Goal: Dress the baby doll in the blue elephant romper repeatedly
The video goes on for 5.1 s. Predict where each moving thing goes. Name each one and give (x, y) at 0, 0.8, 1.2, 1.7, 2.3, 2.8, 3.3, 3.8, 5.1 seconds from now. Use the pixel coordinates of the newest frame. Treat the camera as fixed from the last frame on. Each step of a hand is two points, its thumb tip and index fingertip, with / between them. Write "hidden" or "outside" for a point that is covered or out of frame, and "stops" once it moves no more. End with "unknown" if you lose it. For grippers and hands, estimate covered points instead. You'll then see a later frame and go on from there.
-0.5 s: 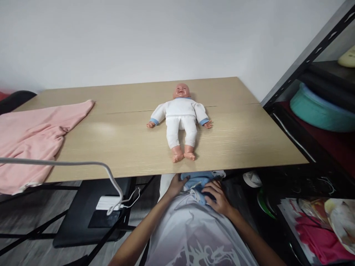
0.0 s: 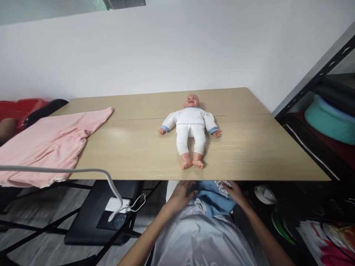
blue elephant romper: (212, 197) (202, 192) (205, 181) (203, 170) (202, 158) (198, 159) (196, 161) (195, 161) (195, 154)
left hand: (196, 191)/(196, 185) (207, 186)/(200, 181) (199, 181)/(201, 161) (191, 171)/(191, 166) (186, 163)/(186, 159) (190, 149)/(197, 150) (185, 155)/(189, 158) (184, 160)/(182, 157) (180, 153)/(179, 146)
right hand: (220, 181)/(220, 181) (207, 192)/(214, 189) (213, 162)/(210, 164) (206, 168)/(199, 158) (202, 150)/(194, 148) (203, 167)/(189, 157) (194, 164)/(185, 160) (193, 159)/(188, 153) (192, 155)/(188, 145)

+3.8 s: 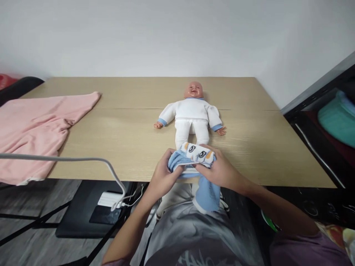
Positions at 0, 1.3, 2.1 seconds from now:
blue elephant romper: (197, 167) (197, 156) (197, 150)
left hand: (185, 163)/(182, 160) (180, 154)/(178, 145) (178, 149)/(179, 140)
right hand: (196, 163)/(190, 156) (193, 156)/(189, 144) (194, 150)/(193, 140)

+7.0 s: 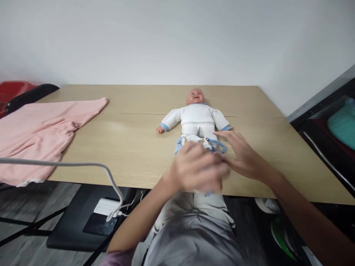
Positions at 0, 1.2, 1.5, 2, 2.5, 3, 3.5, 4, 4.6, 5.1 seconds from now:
blue elephant romper: (202, 149) (206, 155) (206, 155) (205, 154) (205, 150) (207, 151) (213, 166) (214, 164) (211, 155) (206, 152)
left hand: (226, 152)/(226, 151) (205, 150)/(203, 149) (205, 153)/(202, 154) (202, 151)/(203, 154) (195, 157)/(201, 155) (204, 162)/(211, 157) (207, 168)/(209, 159) (210, 165)/(211, 152) (208, 159)/(211, 151) (202, 160)/(204, 150)
right hand: (215, 155)/(213, 136) (217, 143)/(208, 142) (215, 164)/(213, 163) (217, 159)/(207, 159) (215, 149)/(207, 153) (220, 156)/(222, 155) (225, 176)/(225, 172) (222, 172)/(223, 172) (217, 166)/(225, 157) (218, 162)/(218, 154)

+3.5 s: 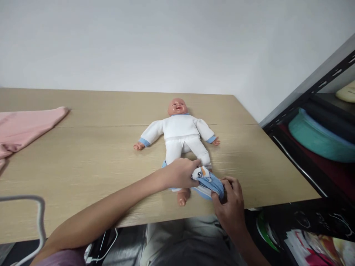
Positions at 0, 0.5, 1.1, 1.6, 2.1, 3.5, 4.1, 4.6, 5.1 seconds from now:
blue elephant romper: (204, 182) (205, 179) (201, 170) (195, 169) (192, 165) (186, 151) (185, 149) (184, 152) (185, 153)
left hand: (197, 183)/(198, 172) (200, 180)/(199, 165) (198, 175)/(200, 165) (192, 176)/(193, 165) (172, 174)/(174, 164) (170, 135)/(166, 139) (173, 127)/(169, 130) (170, 133)/(167, 137) (169, 142)/(168, 143)
right hand: (216, 189)/(216, 185) (213, 185)/(213, 185) (207, 180)/(214, 168) (209, 176)/(207, 166) (204, 146)/(202, 145) (201, 135)/(199, 134) (193, 132)/(194, 131) (200, 134)/(199, 135) (200, 139)/(203, 138)

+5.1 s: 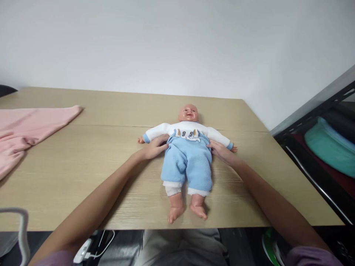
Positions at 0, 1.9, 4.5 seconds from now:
baby doll in white outfit: (188, 146) (189, 138) (190, 141)
left hand: (172, 145)/(171, 146) (172, 134)/(172, 135) (163, 133)/(163, 136)
right hand: (204, 144)/(207, 143) (211, 134)/(201, 135) unknown

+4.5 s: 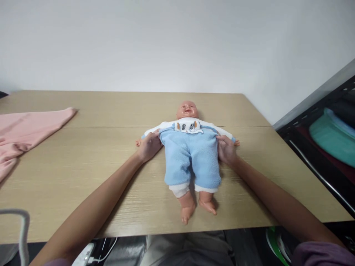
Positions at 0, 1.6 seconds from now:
blue elephant romper: (191, 153) (190, 162)
left hand: (162, 132)/(162, 136) (167, 137)/(167, 138)

